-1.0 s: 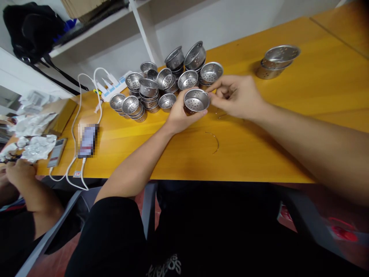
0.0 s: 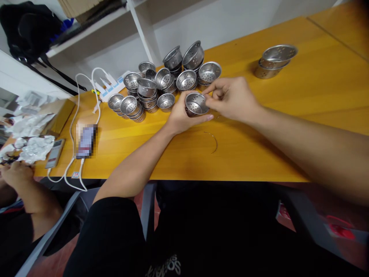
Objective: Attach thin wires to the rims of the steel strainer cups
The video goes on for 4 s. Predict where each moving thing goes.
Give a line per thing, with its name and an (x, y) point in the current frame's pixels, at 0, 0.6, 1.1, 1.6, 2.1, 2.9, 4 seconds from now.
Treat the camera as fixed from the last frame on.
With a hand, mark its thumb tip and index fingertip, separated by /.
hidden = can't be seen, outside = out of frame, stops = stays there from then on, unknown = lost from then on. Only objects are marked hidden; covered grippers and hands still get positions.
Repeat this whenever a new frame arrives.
thin curved wire: (205, 95) (204, 96) (200, 104) (197, 106) (196, 106) (192, 104) hidden
left hand: (210, 117)/(197, 93) (209, 116)/(197, 94) (207, 116)/(199, 95) (206, 116)/(198, 95) (206, 115)/(197, 95) (202, 109)/(191, 90) (206, 113)/(200, 113)
right hand: (195, 101)/(204, 100) (193, 99)/(201, 98) (200, 109)/(207, 102) (194, 110)/(206, 105) (192, 110)/(206, 106) (197, 113)/(194, 106) (199, 111)/(198, 102)

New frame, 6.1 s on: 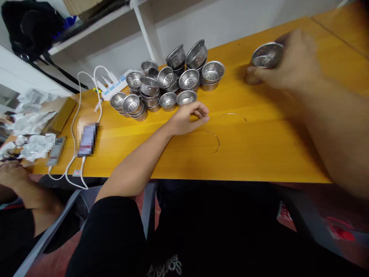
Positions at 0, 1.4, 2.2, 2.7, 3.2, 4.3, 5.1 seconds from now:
perforated steel strainer cup: (268, 56) (203, 99) (205, 102) (204, 101) (204, 99) (201, 104) (199, 106)
thin curved wire: (218, 138) (238, 124) (232, 115) (227, 112) (226, 89) (219, 94) (215, 91)
left hand: (207, 120)/(206, 115) (207, 112)/(199, 93) (209, 116)/(201, 96) (207, 115)/(200, 94) (207, 113)/(201, 89) (206, 118)/(202, 92) (207, 119)/(202, 94)
right hand: (245, 77)/(275, 44) (226, 124)/(225, 123) (233, 121)/(244, 116) (225, 117)/(234, 112) (227, 97)/(224, 94) (219, 96)/(216, 95) (217, 96)/(210, 92)

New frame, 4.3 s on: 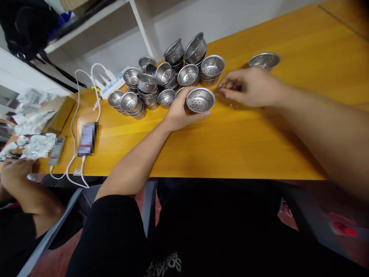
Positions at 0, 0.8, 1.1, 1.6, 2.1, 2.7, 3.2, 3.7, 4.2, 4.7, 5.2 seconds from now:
perforated steel strainer cup: (200, 101) (198, 103) (196, 100) (194, 100) (194, 95) (193, 95) (196, 98) (199, 99) stops
thin curved wire: (218, 90) (214, 87) (216, 84) (217, 81) (217, 78) (217, 77) (208, 87) (207, 90) (207, 91) (206, 101) (201, 102)
left hand: (205, 115)/(201, 89) (207, 116)/(201, 91) (205, 114)/(199, 88) (206, 112)/(199, 86) (203, 105)/(195, 79) (203, 108)/(194, 82) (206, 106)/(197, 82) (210, 114)/(200, 81) (211, 114)/(201, 87) (210, 116)/(204, 92) (209, 113)/(202, 92)
right hand: (219, 92)/(216, 91) (216, 92)/(209, 88) (218, 86)/(213, 86) (217, 85)/(215, 85) (217, 82)/(218, 81) (217, 80)/(217, 79) (202, 89)/(204, 92) (199, 91)/(203, 93) (198, 91)/(203, 92) (207, 104)/(212, 97) (197, 104)/(209, 98)

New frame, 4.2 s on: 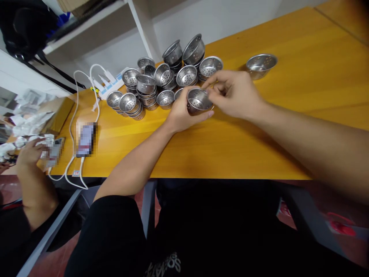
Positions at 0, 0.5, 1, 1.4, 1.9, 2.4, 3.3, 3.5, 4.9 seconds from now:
perforated steel strainer cup: (199, 101) (199, 102) (197, 101) (197, 101) (196, 99) (195, 98) (223, 52) (221, 54) (211, 62)
thin curved wire: (205, 92) (204, 102) (200, 103) (200, 103) (197, 103) (195, 103) hidden hidden hidden
left hand: (210, 114)/(200, 88) (208, 116)/(203, 93) (207, 114)/(201, 93) (209, 113)/(201, 91) (206, 110)/(197, 88) (207, 109)/(199, 86) (208, 122)/(207, 112) stops
right hand: (196, 92)/(201, 93) (205, 105)/(211, 98) (196, 105)/(207, 99) (199, 103)/(206, 97) (204, 107)/(203, 103) (201, 116)/(202, 108) (219, 70)/(221, 65) (219, 69)/(219, 65) (250, 67)/(259, 55)

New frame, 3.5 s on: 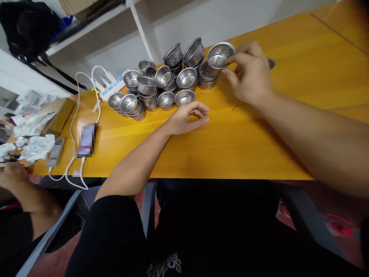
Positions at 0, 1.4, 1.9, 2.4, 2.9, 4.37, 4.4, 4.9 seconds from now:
perforated steel strainer cup: (220, 57) (211, 64) stops
perforated steel strainer cup: (271, 64) (257, 67) (253, 68) (222, 93) (208, 107) (210, 111) stops
thin curved wire: (243, 105) (243, 105) (243, 105) (243, 105) (243, 105) hidden hidden (235, 107)
left hand: (207, 123)/(206, 113) (207, 123)/(206, 114) (208, 123)/(207, 114) (207, 121)/(206, 99) (208, 123)/(206, 102) (209, 126)/(207, 107) stops
right hand: (219, 71)/(219, 67) (249, 70)/(257, 58) (236, 78)/(248, 59) (213, 95)/(215, 83) (222, 102)/(231, 95) unknown

